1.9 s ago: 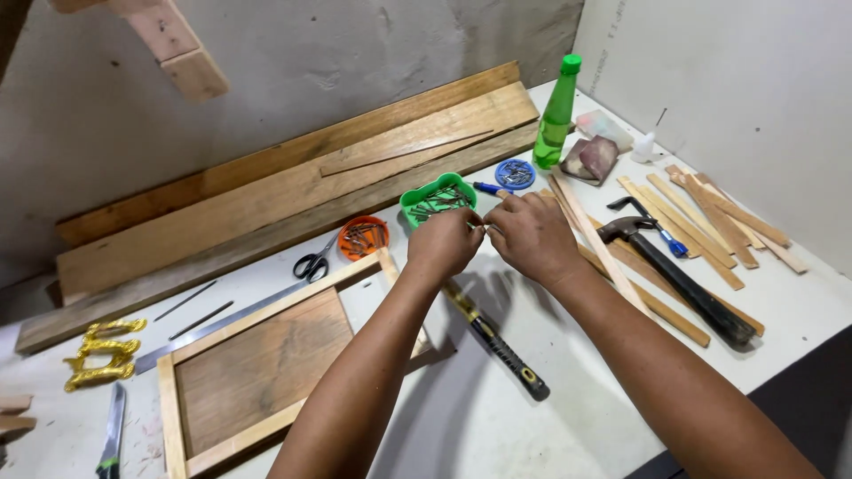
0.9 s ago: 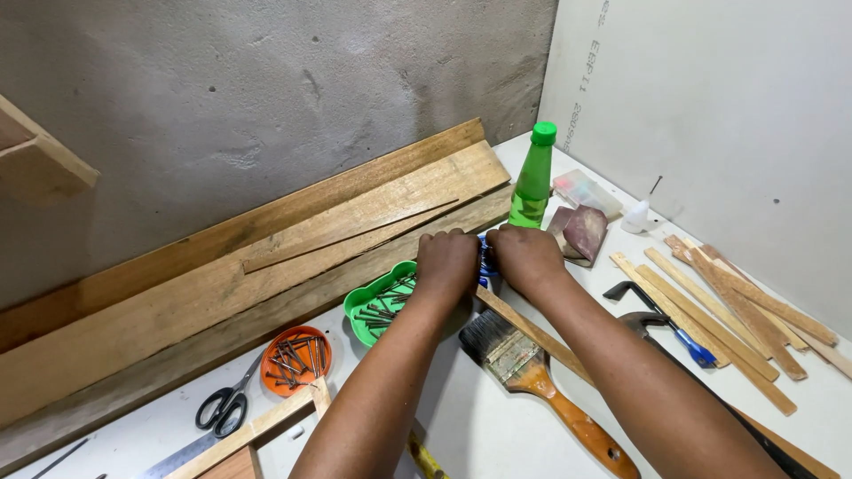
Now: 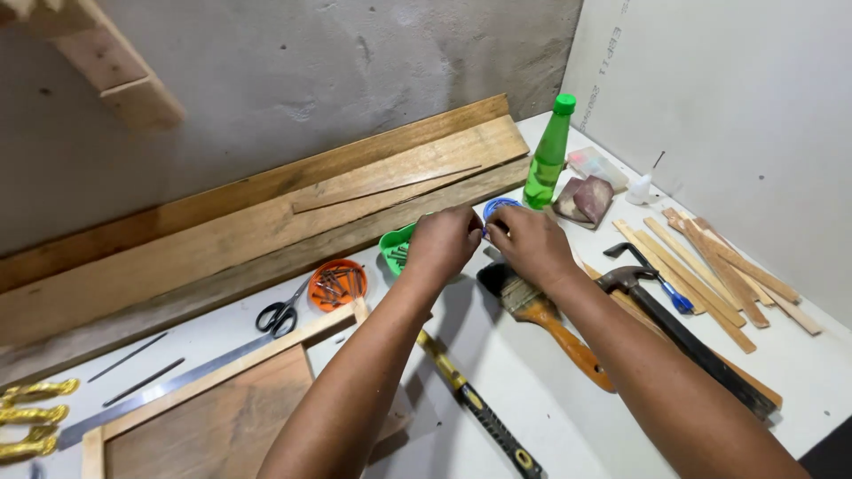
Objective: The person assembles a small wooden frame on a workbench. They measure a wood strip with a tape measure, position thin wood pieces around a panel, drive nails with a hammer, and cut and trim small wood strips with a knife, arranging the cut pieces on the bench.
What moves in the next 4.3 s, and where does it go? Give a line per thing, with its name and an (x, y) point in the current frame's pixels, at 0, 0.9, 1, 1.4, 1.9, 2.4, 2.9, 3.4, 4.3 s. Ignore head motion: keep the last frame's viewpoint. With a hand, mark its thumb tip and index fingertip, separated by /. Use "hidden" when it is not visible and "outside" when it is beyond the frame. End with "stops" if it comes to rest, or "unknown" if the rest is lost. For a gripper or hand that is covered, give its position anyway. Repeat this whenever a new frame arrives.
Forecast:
small metal nail: (485, 230) (299, 328) (264, 339) (139, 416) outside (80, 423) (97, 430) (96, 427) (89, 433)
left hand: (480, 231)/(474, 227) (295, 338)/(296, 328) (261, 353)/(257, 341) (138, 420)/(128, 404) outside (82, 443)/(77, 423) (98, 442)/(96, 425) (101, 442)/(101, 424) (103, 449)/(102, 421)
right hand: (490, 228)/(494, 222) (308, 323)/(307, 324) (281, 341)/(280, 338) (150, 408)/(150, 404) outside/(23, 474) (85, 425)/(104, 412) (97, 422)/(115, 410) (96, 427)/(108, 411) (83, 434)/(95, 420)

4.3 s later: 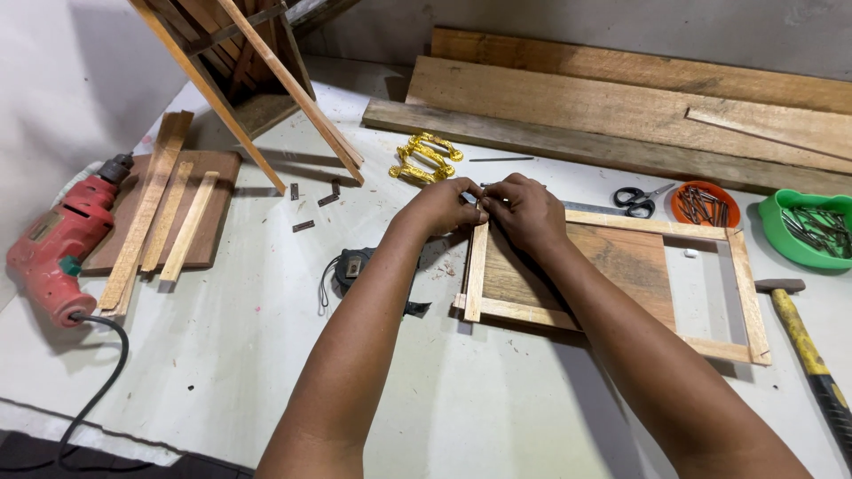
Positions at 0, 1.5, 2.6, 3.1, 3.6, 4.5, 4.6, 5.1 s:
small hammer with yellow and black handle: (815, 367) (815, 367) (793, 362) (851, 333) (651, 272) (508, 216) stops
small metal nail: (479, 202) hidden hidden hidden hidden (461, 207) stops
left hand: (484, 220)/(480, 199) (644, 244)/(630, 223) outside/(842, 328) outside (657, 249)/(649, 234) (462, 209)/(454, 203) stops
right hand: (484, 201)/(488, 195) (632, 269)/(642, 248) (829, 379)/(851, 348) outside (661, 268)/(652, 248) (492, 199)/(496, 202) stops

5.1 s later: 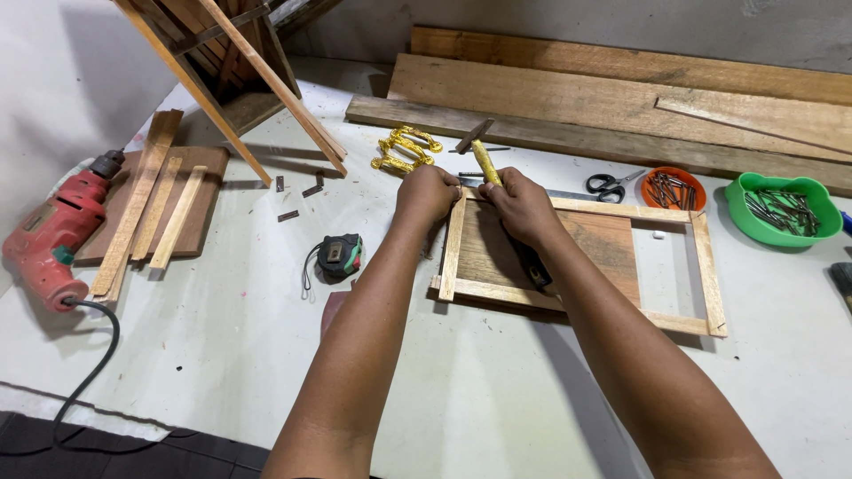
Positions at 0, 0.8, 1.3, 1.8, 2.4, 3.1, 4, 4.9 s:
small hammer with yellow and black handle: (503, 202) (510, 191) (507, 204) (509, 207) (508, 207) (511, 206) (577, 220) outside
left hand: (460, 193)/(456, 186) (463, 194)/(455, 185) (464, 193)/(457, 182) (463, 194)/(459, 183) (463, 194)/(458, 184) (462, 193)/(458, 183) (484, 175)/(474, 146) (809, 266)/(784, 231)
right hand: (487, 184)/(489, 186) (493, 180)/(497, 172) (499, 203)/(504, 189) (501, 206)/(508, 194) (498, 208)/(506, 198) (502, 206)/(509, 194) (566, 210)/(566, 199) (820, 293)/(824, 277)

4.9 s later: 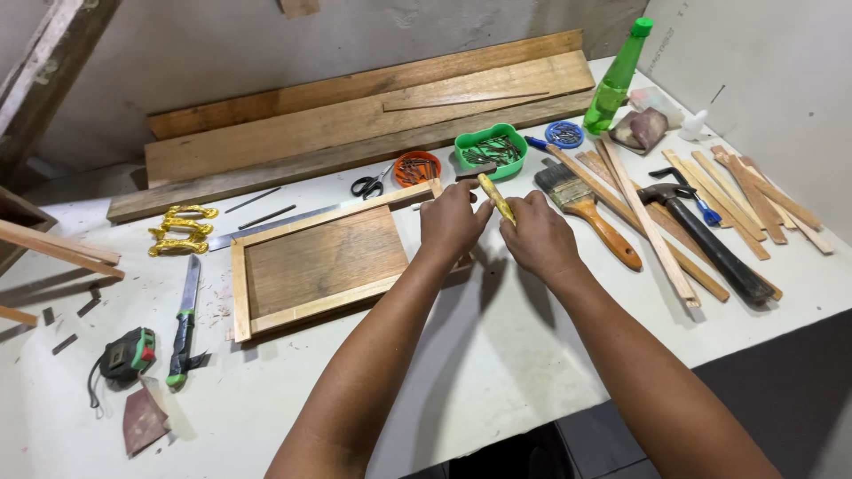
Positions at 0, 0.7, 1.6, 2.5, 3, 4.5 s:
small hammer with yellow and black handle: (513, 221) (526, 239) (458, 220) stops
black and green tape measure: (128, 355) (128, 355) (128, 355) (103, 351) (110, 293) (218, 363)
left hand: (494, 204)/(476, 185) (507, 224)/(497, 211) (208, 273)/(185, 245) (112, 373)/(104, 348) (125, 301)/(111, 289) (189, 336)/(198, 348)
right hand: (504, 221)/(509, 207) (532, 238)/(531, 223) (208, 265)/(182, 235) (99, 348)/(105, 332) (138, 266)/(127, 266) (220, 241)/(215, 242)

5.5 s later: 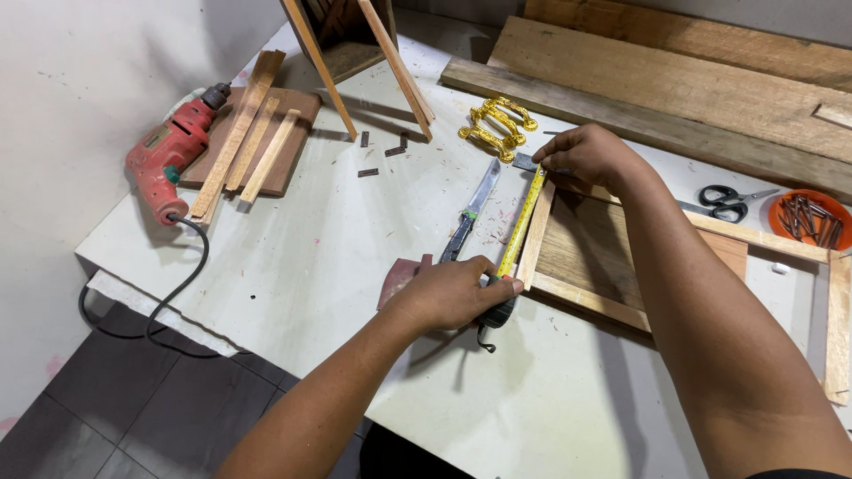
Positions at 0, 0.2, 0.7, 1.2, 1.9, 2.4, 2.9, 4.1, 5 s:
black and green tape measure: (497, 303) (496, 303) (469, 261) (396, 193) (342, 207) (331, 216) stops
rectangular frame of pale wood strips: (686, 277) (686, 277) (686, 277) (686, 277) (686, 277) (686, 277) (686, 277) (686, 277) (704, 270)
left hand: (521, 284)/(487, 276) (521, 285)/(485, 276) (495, 242)/(469, 231) (424, 217)/(393, 178) (352, 230)/(340, 188) (443, 224)/(426, 168) (507, 312)/(525, 255) (520, 291)/(522, 266) (517, 289)/(522, 267)
right hand: (546, 164)/(536, 161) (545, 162)/(534, 160) (511, 144)/(500, 137) (417, 171)/(409, 166) (363, 199)/(363, 187) (436, 190)/(443, 177) (544, 291)/(550, 270) (533, 292)/(547, 279) (531, 292)/(550, 282)

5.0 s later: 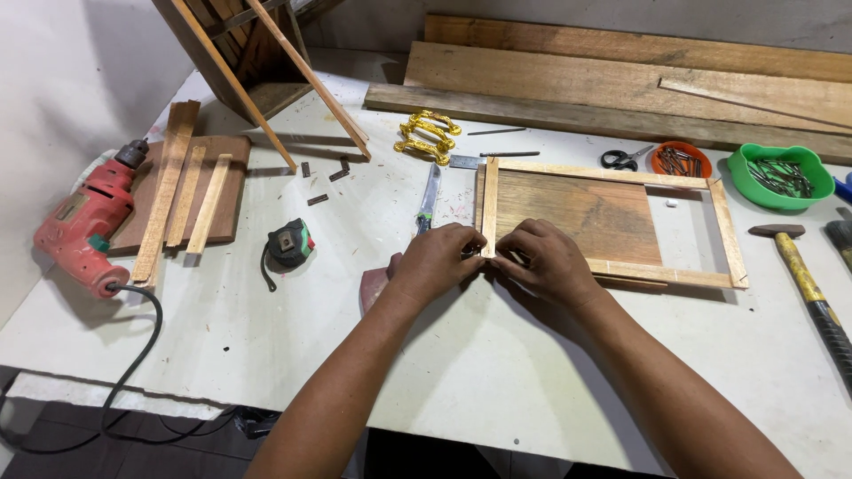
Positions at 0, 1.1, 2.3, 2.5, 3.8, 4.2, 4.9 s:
rectangular frame of pale wood strips: (607, 220) (608, 218) (611, 221) (627, 222) (651, 219) (645, 219) (646, 228)
left hand: (482, 263)/(480, 245) (481, 263)/(479, 250) (483, 263)/(482, 249) (507, 261)/(502, 237) (751, 285)/(743, 269) (749, 287)/(741, 266) (554, 266)/(554, 230)
right hand: (494, 262)/(505, 251) (494, 261)/(506, 253) (496, 263)/(510, 254) (521, 262)/(534, 251) (753, 279)/(761, 252) (753, 279)/(759, 254) (579, 262)/(583, 236)

